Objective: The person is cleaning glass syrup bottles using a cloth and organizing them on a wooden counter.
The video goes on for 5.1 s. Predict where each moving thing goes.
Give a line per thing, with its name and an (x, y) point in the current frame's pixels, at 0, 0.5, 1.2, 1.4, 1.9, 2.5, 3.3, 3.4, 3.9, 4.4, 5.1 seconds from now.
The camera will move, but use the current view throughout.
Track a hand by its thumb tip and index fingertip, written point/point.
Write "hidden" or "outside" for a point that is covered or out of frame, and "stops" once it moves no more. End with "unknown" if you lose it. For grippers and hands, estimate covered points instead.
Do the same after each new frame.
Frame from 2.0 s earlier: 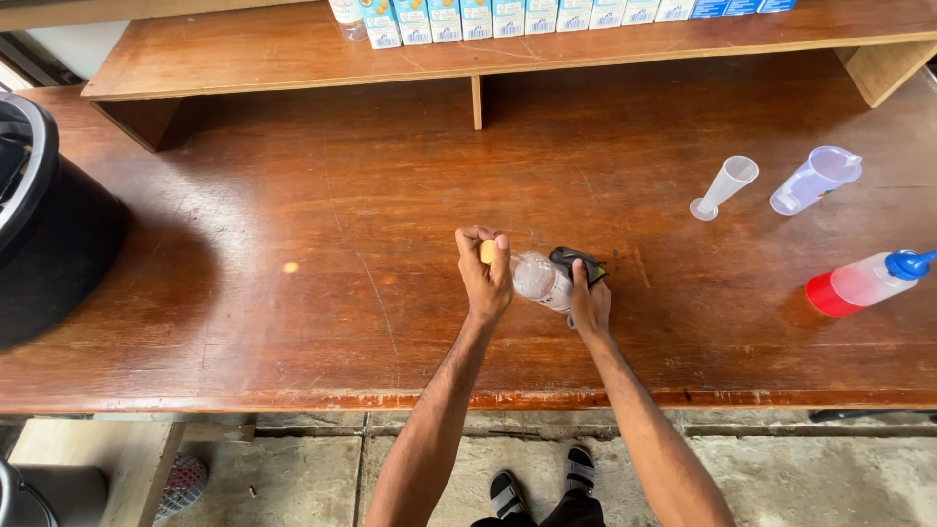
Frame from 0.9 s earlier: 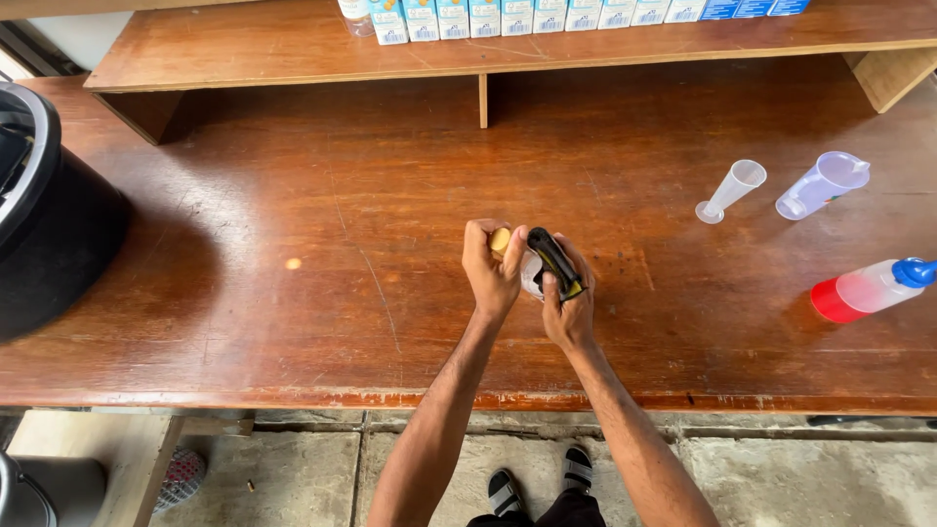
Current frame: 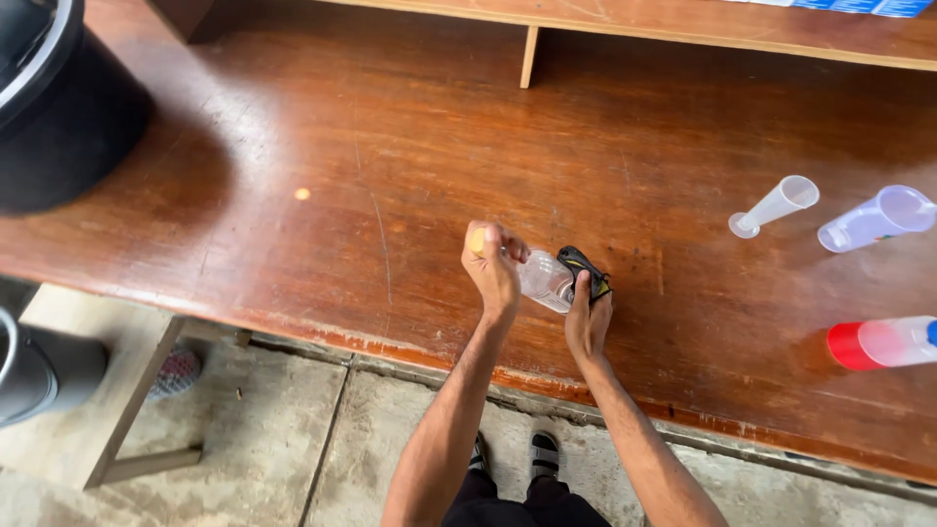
clear syrup bottle with gold cap: (540, 277) (573, 278) (578, 271) (584, 273) (591, 272) (581, 271) (568, 282) (572, 285) (582, 280) (593, 282) (597, 277)
dark gray and yellow cloth: (584, 272) (580, 263) (601, 255) (604, 256) (612, 255) (598, 251) (607, 263) (604, 266) (592, 263) (599, 243) (619, 269)
left hand: (489, 224)/(505, 237) (549, 243)/(548, 223) (532, 222)/(539, 228) (544, 223)/(550, 231) (566, 228)/(568, 236) (551, 226)/(550, 215) (513, 240)/(522, 232) (518, 242)/(526, 234) (543, 259)/(542, 235) (554, 236)/(548, 227) (558, 223)/(549, 223)
right hand: (582, 268)/(582, 272) (567, 273)/(557, 232) (596, 257)/(586, 253) (614, 249)/(601, 287) (613, 255)/(597, 236) (596, 267)/(585, 222) (606, 260)/(597, 266) (604, 264)/(591, 273) (589, 274)/(569, 234) (598, 218)/(596, 255) (620, 277)/(608, 253)

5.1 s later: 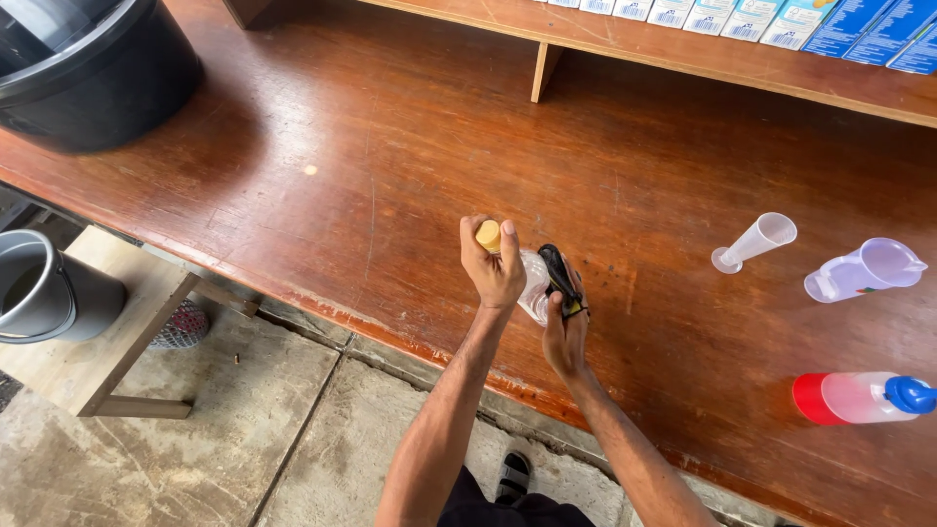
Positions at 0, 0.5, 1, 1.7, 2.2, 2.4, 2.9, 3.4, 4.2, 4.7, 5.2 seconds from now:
clear syrup bottle with gold cap: (533, 280) (525, 266) (526, 278) (509, 278) (487, 270) (480, 262) (488, 300) (425, 264) (347, 196) (367, 236) (323, 223)
dark gray and yellow cloth: (562, 278) (537, 254) (541, 242) (558, 275) (532, 292) (514, 304) (496, 234) (433, 214) (388, 238) (360, 161) (301, 164)
left hand: (502, 222)/(497, 223) (484, 244)/(503, 222) (515, 223)/(487, 205) (481, 227)/(475, 219) (494, 263)/(451, 240) (475, 254)/(445, 231) (482, 274)/(475, 238) (411, 233)/(405, 200) (325, 170)/(326, 151) (347, 204)/(356, 169) (290, 188)/(307, 164)
right hand: (560, 286)/(556, 262) (533, 265)/(524, 221) (542, 220)/(530, 255) (552, 283)/(551, 280) (523, 307)/(535, 272) (508, 327)/(506, 291) (481, 236)/(479, 211) (408, 210)/(416, 210) (383, 249)/(375, 216) (340, 143)/(358, 155) (279, 155)/(299, 145)

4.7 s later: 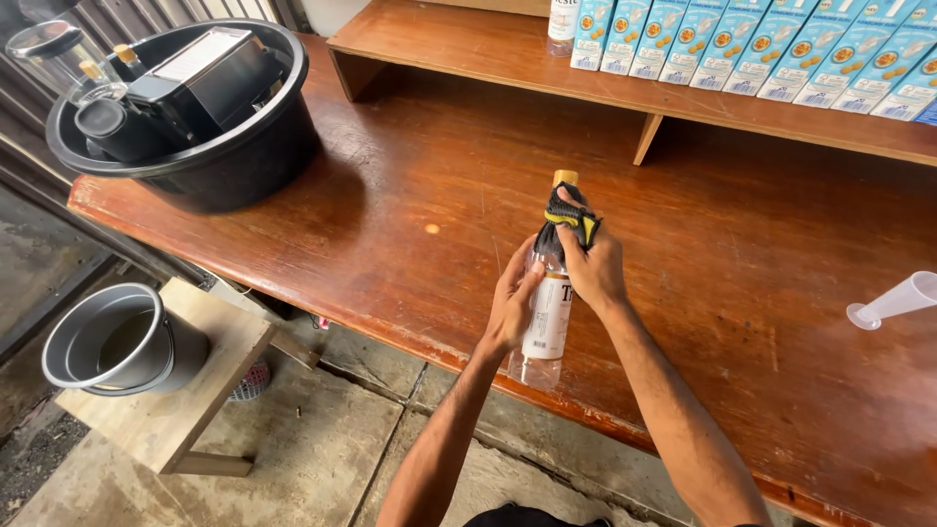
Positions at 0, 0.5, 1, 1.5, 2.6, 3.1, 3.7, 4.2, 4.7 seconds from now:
clear syrup bottle with gold cap: (552, 293) (506, 280) (379, 258) (361, 289) (378, 331) (329, 304) (383, 296) (409, 327) (373, 295)
dark gray and yellow cloth: (567, 224) (512, 226) (417, 302) (385, 292) (354, 244) (357, 331) (399, 304) (408, 238) (380, 290)
left hand: (542, 262)/(537, 230) (485, 247)/(489, 225) (338, 241)/(330, 224) (320, 274)/(330, 251) (344, 316)/(378, 314) (293, 300)/(312, 284) (354, 284)/(348, 261) (384, 310)/(411, 298) (339, 290)/(370, 294)
right hand: (554, 209)/(560, 219) (499, 219)/(506, 209) (423, 316)/(407, 279) (386, 303)/(371, 268) (339, 251)/(332, 222) (366, 347)/(347, 309) (398, 311)/(382, 274) (403, 237)/(391, 209) (383, 304)/(374, 278)

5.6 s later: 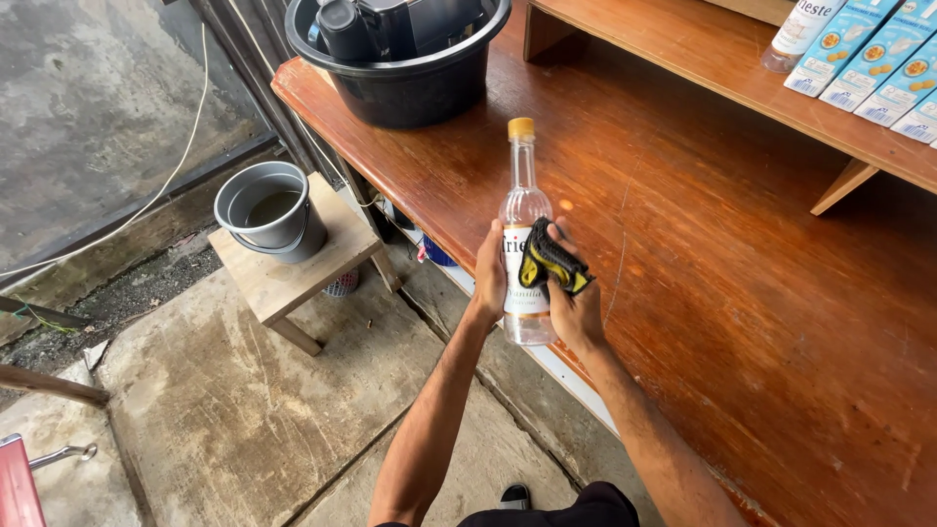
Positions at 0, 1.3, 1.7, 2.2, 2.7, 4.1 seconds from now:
clear syrup bottle with gold cap: (524, 242) (531, 232) (565, 215) (671, 258) (659, 281) (647, 238)
dark gray and yellow cloth: (552, 261) (576, 265) (628, 283) (704, 271) (711, 243) (660, 313)
left hand: (506, 221)/(534, 229) (506, 220)/(528, 223) (535, 208)/(534, 183) (658, 235)/(677, 218) (686, 276)/(684, 258) (673, 216)/(631, 203)
right hand: (547, 267)/(549, 230) (564, 271)/(559, 261) (624, 287)/(630, 265) (703, 266)/(708, 232) (700, 231)/(699, 215) (641, 320)/(657, 290)

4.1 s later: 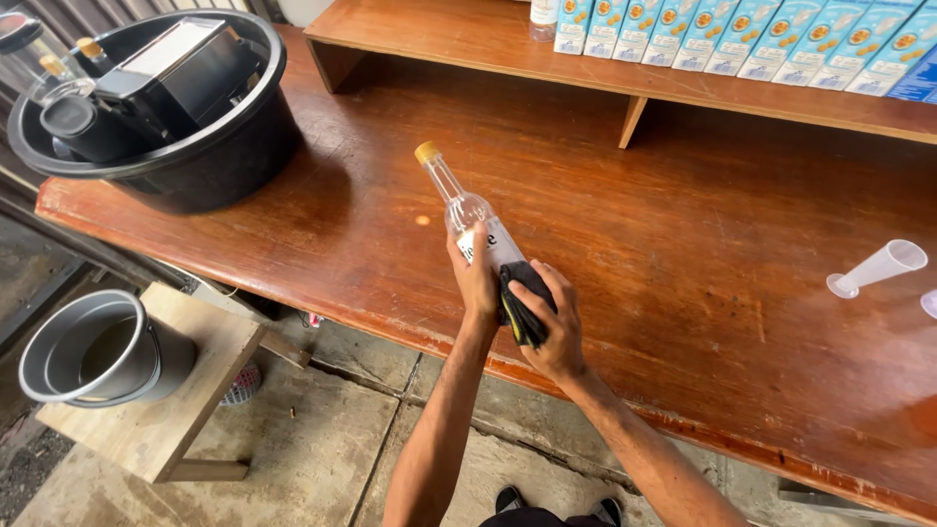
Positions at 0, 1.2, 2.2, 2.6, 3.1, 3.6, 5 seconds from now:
clear syrup bottle with gold cap: (482, 240) (497, 233) (400, 226) (388, 221) (396, 215) (451, 218) (451, 191)
dark gray and yellow cloth: (524, 302) (577, 270) (486, 252) (493, 221) (505, 236) (523, 214) (544, 216)
left hand: (491, 215)/(458, 212) (493, 227)/(458, 206) (448, 229)/(439, 237) (436, 228)/(444, 206) (466, 209)/(440, 206) (515, 222)/(481, 207) (507, 182)/(463, 192)
right hand: (513, 314)/(511, 283) (555, 274)/(551, 265) (472, 249)/(475, 226) (479, 212)/(476, 211) (488, 209)/(498, 211) (500, 199)/(507, 212) (535, 223)/(541, 188)

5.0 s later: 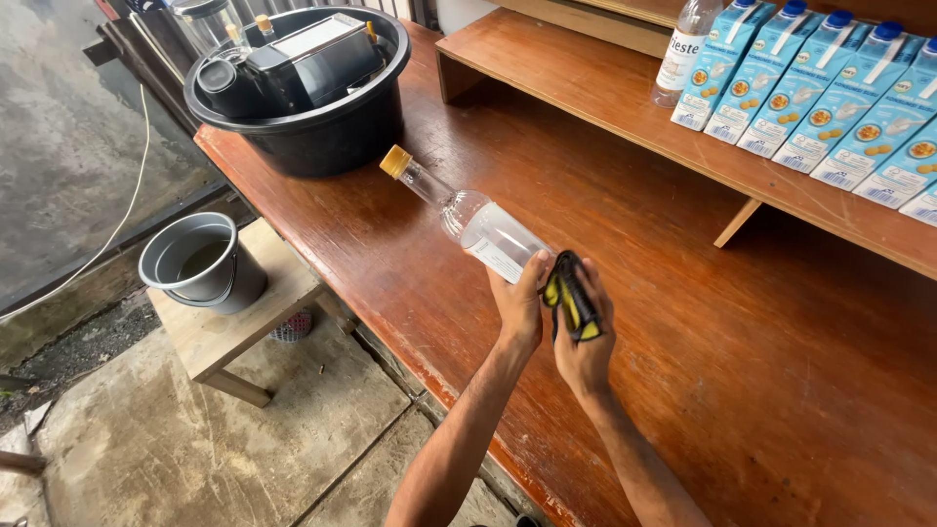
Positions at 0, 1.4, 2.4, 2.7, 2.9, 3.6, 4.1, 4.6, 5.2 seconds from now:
clear syrup bottle with gold cap: (490, 236) (514, 241) (522, 229) (557, 230) (569, 230) (527, 235) (535, 244) (524, 249) (468, 246)
dark gray and yellow cloth: (572, 296) (598, 296) (586, 307) (625, 295) (643, 289) (600, 317) (619, 300) (622, 274) (550, 276)
left hand: (547, 247)/(507, 238) (574, 254)/(532, 247) (552, 246)/(546, 245) (584, 275)/(548, 240) (595, 287)/(559, 230) (586, 267)/(546, 266) (596, 267)/(553, 268) (591, 266)/(551, 261) (532, 233)/(507, 251)
right hand: (562, 298)/(578, 266) (589, 289)/(592, 281) (573, 305)/(590, 286) (610, 278)/(605, 276) (629, 267)/(624, 260) (594, 316)/(598, 291) (600, 298)/(620, 270) (612, 259)/(618, 244) (539, 278)/(554, 259)

